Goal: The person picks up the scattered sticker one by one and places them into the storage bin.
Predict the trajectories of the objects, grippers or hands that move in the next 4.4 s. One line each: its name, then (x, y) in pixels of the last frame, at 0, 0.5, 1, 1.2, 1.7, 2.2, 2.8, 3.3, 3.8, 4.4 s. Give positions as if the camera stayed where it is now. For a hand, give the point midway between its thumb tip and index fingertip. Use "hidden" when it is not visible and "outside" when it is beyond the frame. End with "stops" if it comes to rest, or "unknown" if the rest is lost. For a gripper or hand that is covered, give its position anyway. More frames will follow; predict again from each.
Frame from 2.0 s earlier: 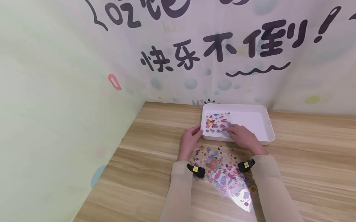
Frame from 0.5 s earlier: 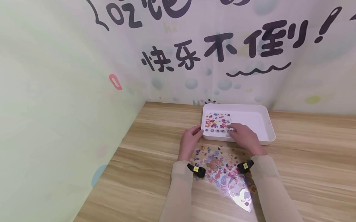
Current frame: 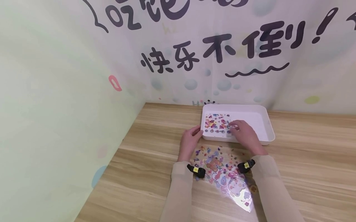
right hand: (229, 126) (231, 122) (234, 119) (239, 119) (255, 123) (257, 134) (251, 147) (251, 153) (247, 158) (249, 161)

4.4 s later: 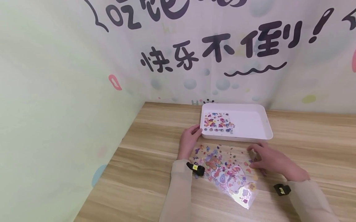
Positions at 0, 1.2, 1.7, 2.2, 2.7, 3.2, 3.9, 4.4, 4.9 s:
clear sticker sheet with white bunny and moon: (235, 170) (235, 170) (235, 169) (237, 169) (244, 169) (255, 169) (269, 161) (280, 161) (281, 158)
right hand: (248, 159) (251, 163) (253, 164) (253, 160) (261, 157) (273, 155) (291, 148) (305, 148) (307, 146)

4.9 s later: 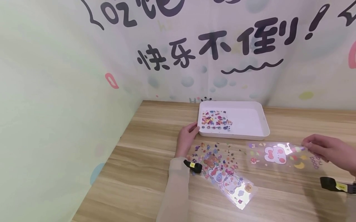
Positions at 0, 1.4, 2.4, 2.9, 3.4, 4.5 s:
clear sticker sheet with white bunny and moon: (277, 155) (256, 144) (240, 133) (233, 127) (229, 121) (226, 115)
right hand: (303, 143) (280, 133) (259, 122) (252, 117) (248, 113) (247, 108)

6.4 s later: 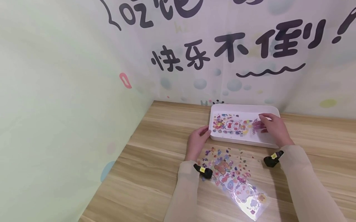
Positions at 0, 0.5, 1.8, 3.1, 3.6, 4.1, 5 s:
right hand: (260, 115) (257, 117) (255, 121) (254, 123) (255, 125) (256, 125) (264, 124)

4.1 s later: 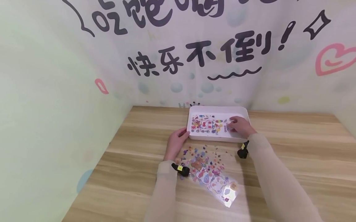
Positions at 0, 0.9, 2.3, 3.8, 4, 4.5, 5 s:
right hand: (228, 122) (233, 121) (231, 156) (226, 185) (226, 184) (224, 182) (225, 175)

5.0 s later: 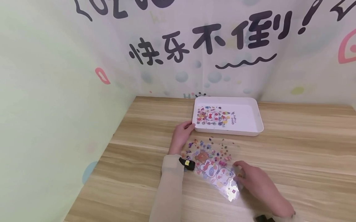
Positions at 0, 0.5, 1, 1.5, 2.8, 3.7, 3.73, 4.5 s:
clear sticker sheet with brown and white bears: (214, 167) (217, 167) (223, 173) (228, 180) (238, 180) (248, 176) (249, 176) (266, 171)
right hand: (233, 171) (237, 166) (245, 167) (252, 167) (261, 167) (274, 163) (275, 163) (296, 162)

